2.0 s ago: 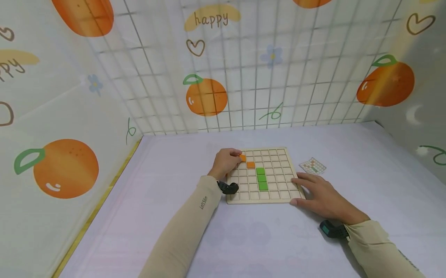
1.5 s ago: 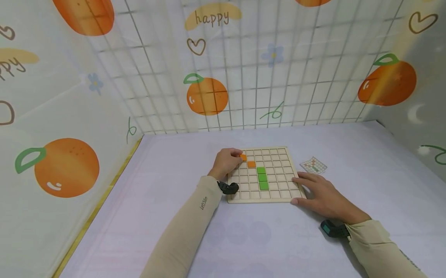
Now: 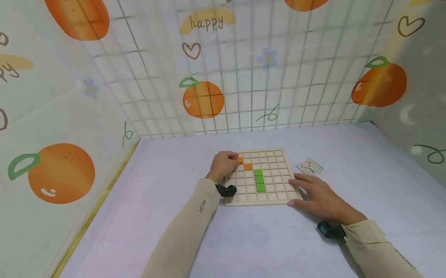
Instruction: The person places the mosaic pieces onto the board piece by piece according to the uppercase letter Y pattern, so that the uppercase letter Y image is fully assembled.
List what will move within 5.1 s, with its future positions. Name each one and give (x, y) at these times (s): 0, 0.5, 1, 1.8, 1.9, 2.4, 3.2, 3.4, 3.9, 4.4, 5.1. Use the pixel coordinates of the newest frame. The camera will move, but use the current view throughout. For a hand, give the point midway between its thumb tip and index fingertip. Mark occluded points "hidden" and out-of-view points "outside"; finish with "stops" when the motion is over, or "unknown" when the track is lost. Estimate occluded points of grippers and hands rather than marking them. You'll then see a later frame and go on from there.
left hand: (237, 159) (236, 158) (236, 159) (227, 158) (224, 158) (214, 162) (215, 165) (216, 166) (214, 167) (212, 164) (217, 162)

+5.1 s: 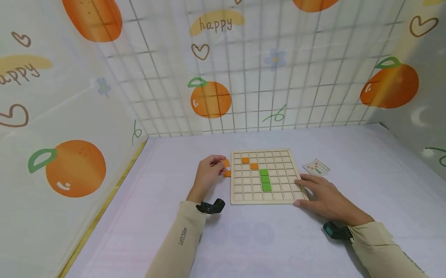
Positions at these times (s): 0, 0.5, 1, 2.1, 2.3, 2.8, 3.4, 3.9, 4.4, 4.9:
orange square mosaic tile: (226, 163) (231, 166) (235, 168) (239, 169) (242, 171) (247, 174) (255, 174) (261, 168) (265, 165) (267, 164)
left hand: (224, 161) (228, 164) (233, 167) (238, 169) (240, 171) (246, 174) (253, 174) (258, 167) (263, 163) (265, 161)

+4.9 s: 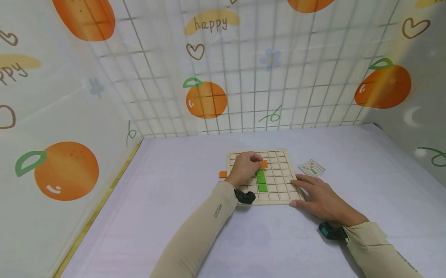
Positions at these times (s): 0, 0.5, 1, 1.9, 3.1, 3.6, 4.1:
left hand: (261, 162) (263, 161) (264, 162) (265, 164) (261, 159) (242, 157) (223, 161)

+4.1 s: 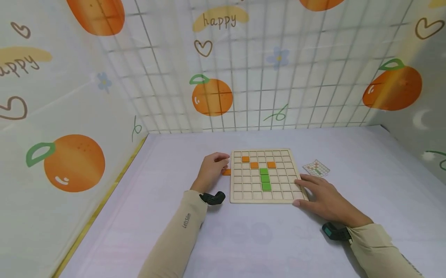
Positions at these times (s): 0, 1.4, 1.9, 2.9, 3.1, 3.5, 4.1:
orange square mosaic tile: (226, 172) (226, 170) (225, 164) (236, 162) (239, 161) (244, 161) (251, 160)
left hand: (228, 158) (225, 170) (224, 163) (236, 160) (238, 160) (243, 160) (250, 159)

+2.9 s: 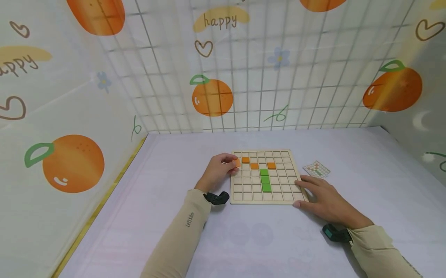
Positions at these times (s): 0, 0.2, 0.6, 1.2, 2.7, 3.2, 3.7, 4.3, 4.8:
orange square mosaic tile: (236, 163) (239, 162) (244, 162) (251, 161) (272, 157) (275, 157) (277, 158) stops
left hand: (236, 161) (238, 161) (243, 161) (250, 160) (270, 155) (273, 155) stops

